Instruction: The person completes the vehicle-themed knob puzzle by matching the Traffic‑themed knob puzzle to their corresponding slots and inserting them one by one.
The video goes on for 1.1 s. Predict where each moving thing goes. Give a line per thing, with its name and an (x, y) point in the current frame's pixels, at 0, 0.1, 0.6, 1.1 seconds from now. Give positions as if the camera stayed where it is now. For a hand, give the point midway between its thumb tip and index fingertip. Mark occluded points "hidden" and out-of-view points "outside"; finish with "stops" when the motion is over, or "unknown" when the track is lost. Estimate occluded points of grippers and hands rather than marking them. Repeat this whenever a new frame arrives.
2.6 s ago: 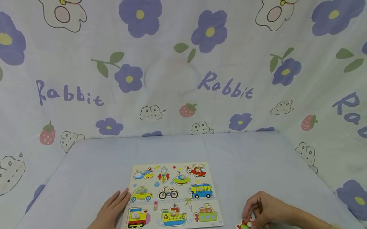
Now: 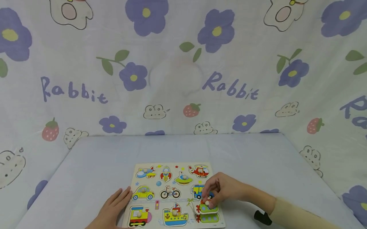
green submarine puzzle piece: (208, 207) (208, 209) (208, 215) (208, 216)
right hand: (207, 193) (207, 194) (207, 199) (207, 203)

